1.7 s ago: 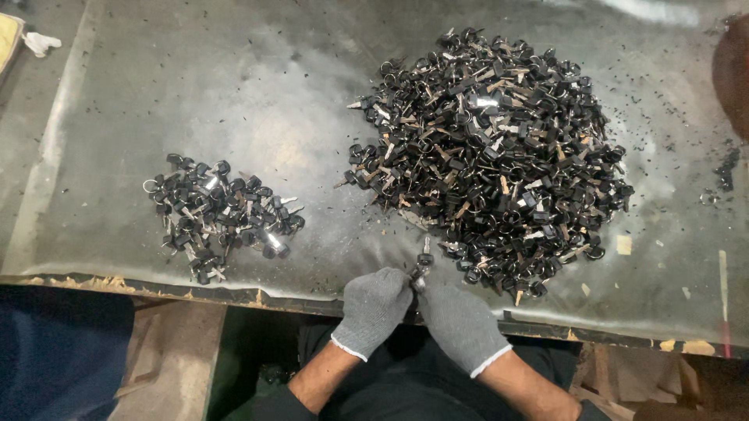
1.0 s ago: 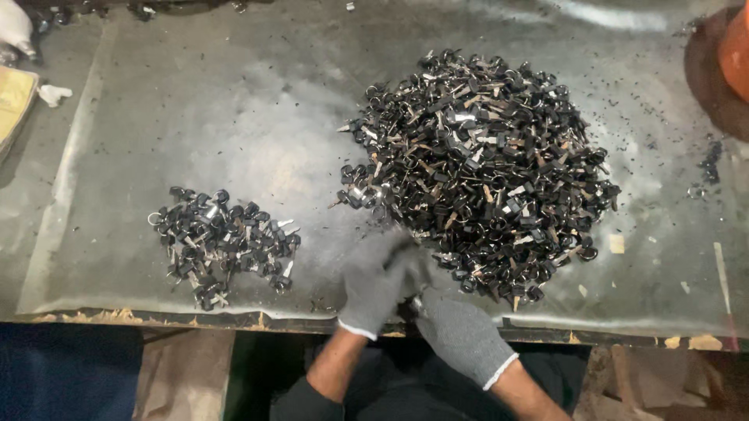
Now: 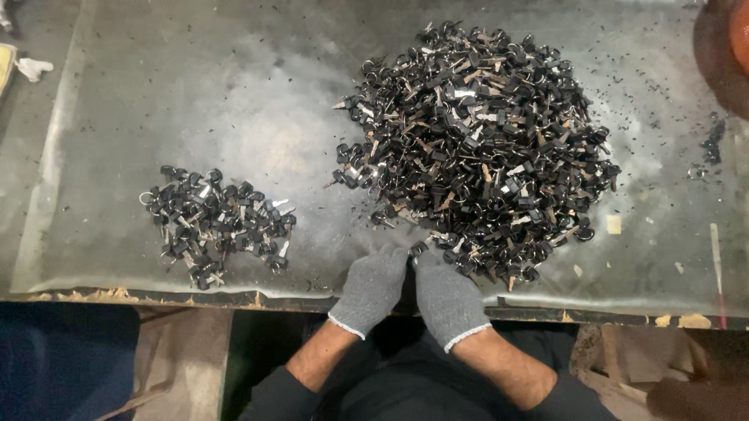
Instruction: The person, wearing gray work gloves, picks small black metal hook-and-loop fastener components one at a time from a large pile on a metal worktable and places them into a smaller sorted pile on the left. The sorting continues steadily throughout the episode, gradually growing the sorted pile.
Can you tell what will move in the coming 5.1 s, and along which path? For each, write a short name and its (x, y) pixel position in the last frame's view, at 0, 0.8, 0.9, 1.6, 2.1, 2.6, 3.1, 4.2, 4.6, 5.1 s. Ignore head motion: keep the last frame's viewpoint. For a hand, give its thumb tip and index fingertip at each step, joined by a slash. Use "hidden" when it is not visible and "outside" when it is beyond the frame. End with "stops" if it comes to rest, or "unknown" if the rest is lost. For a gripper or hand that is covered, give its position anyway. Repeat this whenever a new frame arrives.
black-headed keys on ring: (380, 219) (380, 219) (380, 219) (380, 219) (380, 219) (380, 219) (381, 221) (407, 253) (411, 245) (406, 249)
left hand: (399, 272)/(403, 256) (402, 264)/(405, 257) (403, 265)/(403, 261) (397, 270)/(407, 252) (400, 271)/(403, 256) (403, 281)/(400, 280) (425, 252)/(415, 236) (401, 268)/(401, 258) (399, 268)/(401, 257) (393, 273)/(398, 252)
right hand: (429, 273)/(430, 270) (427, 268)/(432, 256) (423, 269)/(428, 261) (423, 275)/(425, 253) (421, 276)/(426, 228) (422, 284)/(431, 255) (430, 303)/(433, 280) (425, 278)/(428, 239) (426, 272)/(428, 230) (412, 287)/(419, 239)

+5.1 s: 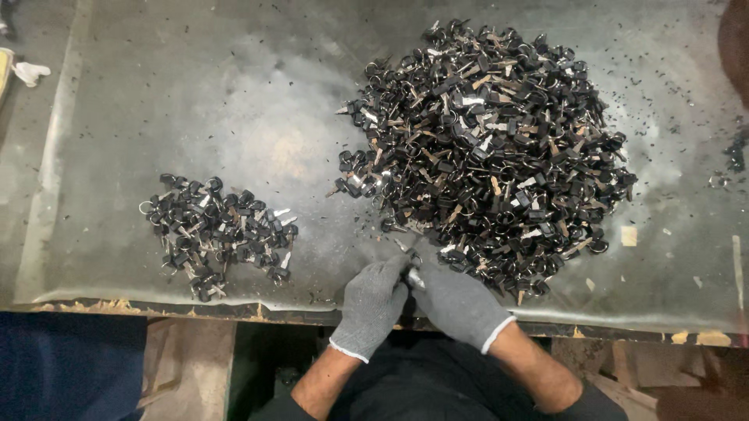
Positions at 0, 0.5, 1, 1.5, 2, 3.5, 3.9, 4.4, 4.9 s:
small silver lock cylinder: (415, 278) (421, 284) (423, 278) (422, 285) (429, 293) hidden (425, 273) (426, 268) (415, 270)
black-headed keys on ring: (411, 257) (418, 272) (408, 270) (296, 244) stops
black-headed keys on ring: hidden hidden (389, 225) (396, 235) (421, 269) (409, 258) (410, 263) (416, 255) (418, 256)
left hand: (398, 282)/(403, 261) (404, 288)/(397, 289) (398, 283)/(386, 291) (412, 250)/(410, 241) (412, 272)/(426, 239) (401, 273)/(398, 269) (404, 280)/(399, 266) (402, 279)/(403, 270) (402, 282)/(402, 272)
right hand: (417, 297)/(424, 247) (439, 298)/(441, 286) (423, 293)/(430, 269) (433, 303)/(433, 256) (432, 305)/(437, 282) (434, 274)/(429, 246) (427, 286)/(432, 248) (425, 285)/(431, 246) (427, 279)/(432, 269)

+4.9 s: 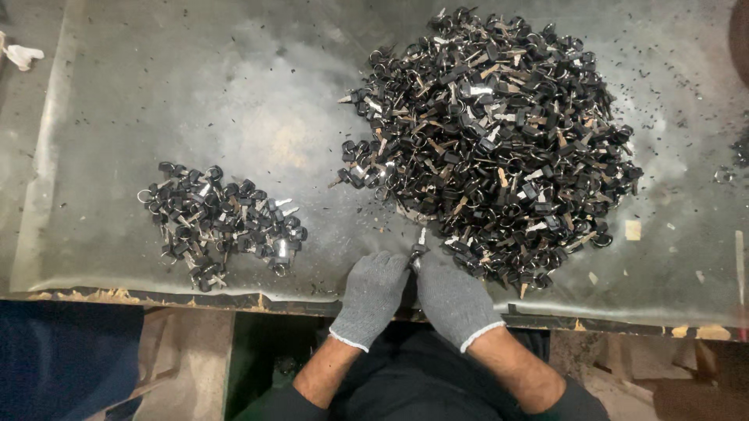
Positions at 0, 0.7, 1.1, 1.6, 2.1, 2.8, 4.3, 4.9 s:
small silver lock cylinder: (417, 263) (417, 268) (415, 271) (425, 266) (408, 303) (426, 265) (420, 258) (416, 267)
black-headed keys on ring: hidden hidden hidden hidden (433, 266) (416, 256) (414, 247) (301, 222)
left hand: (403, 274)/(403, 265) (401, 274)/(401, 262) (401, 279)/(396, 278) (404, 271)/(397, 278) (428, 268)/(444, 253) (403, 265)/(399, 259) (398, 271)/(403, 253) (338, 231)/(333, 216)
right hand: (429, 272)/(433, 262) (428, 281)/(435, 246) (432, 279)/(435, 265) (430, 283)/(440, 272) (413, 320)/(425, 306) (423, 280)/(436, 264) (424, 276)/(429, 238) (413, 275)/(419, 235)

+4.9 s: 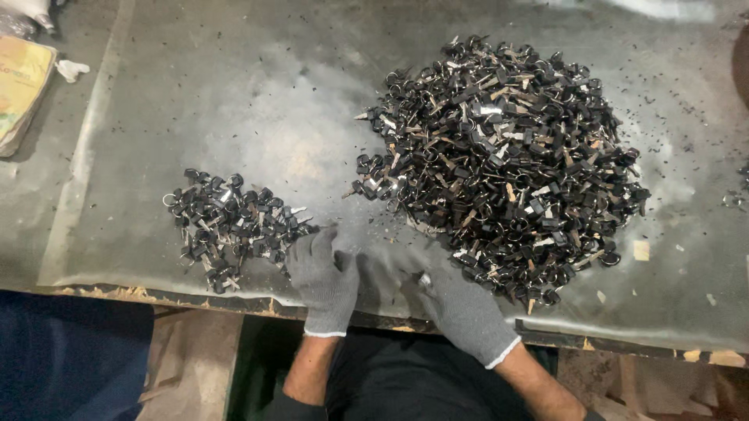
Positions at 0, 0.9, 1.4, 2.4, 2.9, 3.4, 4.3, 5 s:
black-headed keys on ring: (314, 230) (313, 210) stops
black-headed keys on ring: (365, 188) (425, 262) (419, 252) (421, 256) (408, 257) (410, 259) (409, 252) (409, 269)
left hand: (348, 240)/(344, 226) (418, 276)/(413, 266) (416, 274)/(414, 266) (412, 280)/(415, 267) (402, 280)/(404, 268) (400, 277)/(401, 266) (399, 281)/(399, 264) (400, 288)/(393, 288)
right hand: (420, 287)/(427, 248) (432, 288)/(442, 264) (446, 286)/(443, 254) (432, 277)/(438, 242) (423, 279)/(427, 262) (419, 286)/(425, 259) (425, 286)/(430, 253) (427, 293)/(432, 285)

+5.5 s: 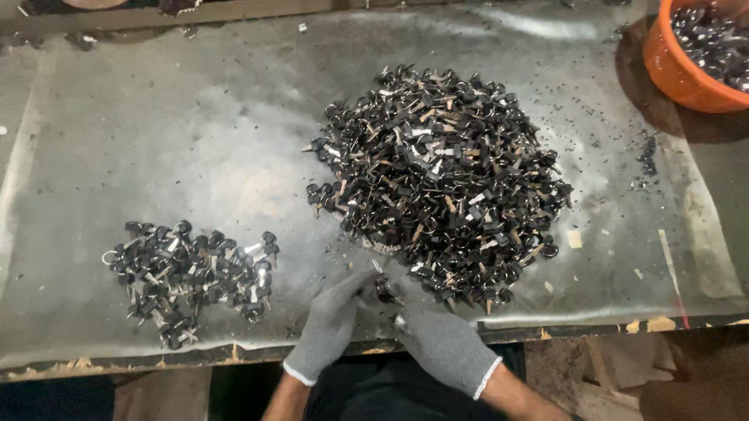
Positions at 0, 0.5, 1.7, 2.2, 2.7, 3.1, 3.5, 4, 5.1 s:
small silver lock cylinder: (399, 320) (401, 305) (386, 290) (381, 287) (381, 290) (387, 300) (390, 293) (393, 298) (410, 309)
left hand: (357, 300)/(376, 270) (379, 294)/(370, 273) (365, 300)/(369, 287) (367, 302)/(369, 287) (365, 302)/(361, 275) (372, 307)/(367, 305) (378, 304)/(371, 308) (292, 266)/(285, 261) (380, 304)/(391, 289)
right hand: (398, 334)/(401, 308) (402, 315)/(406, 294) (396, 303)/(398, 293) (395, 302)/(398, 292) (382, 310)/(385, 298) (402, 316)/(402, 304) (403, 305)/(406, 297) (405, 318)/(399, 287) (402, 322)/(403, 284)

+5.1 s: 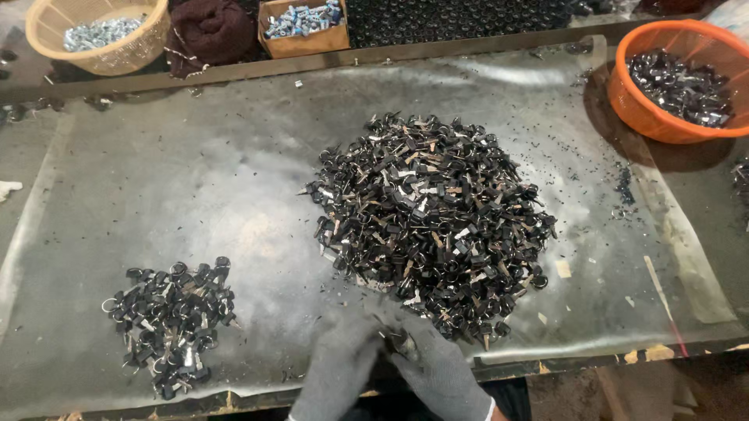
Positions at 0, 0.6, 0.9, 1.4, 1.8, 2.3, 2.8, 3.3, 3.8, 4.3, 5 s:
small silver lock cylinder: (407, 346) (416, 355) (406, 343) (391, 327) (395, 325) (386, 331) (388, 330) (392, 329) (392, 326) (399, 321) (384, 317)
black-headed keys on ring: (390, 336) (400, 350) (396, 319) (386, 318) (388, 318) (377, 309) (377, 307) (379, 320) (381, 321) hidden hidden
left hand: (376, 342)/(386, 326) (376, 366)/(390, 343) (380, 333)/(362, 299) (377, 336)/(377, 312) (376, 332)/(376, 326) (373, 338)/(377, 314) (370, 339)/(367, 328) (375, 344)/(374, 335) (378, 343)/(369, 341) (381, 324)/(377, 312) (369, 333)/(368, 322)
right hand: (400, 360)/(399, 320) (425, 359)/(400, 329) (407, 337)/(418, 317) (396, 343)/(403, 331) (401, 338)/(410, 328) (405, 342)/(398, 304) (401, 349)/(399, 304) (389, 349)/(391, 320) (396, 340)/(405, 313) (399, 346)/(406, 317) (401, 329)/(395, 309)

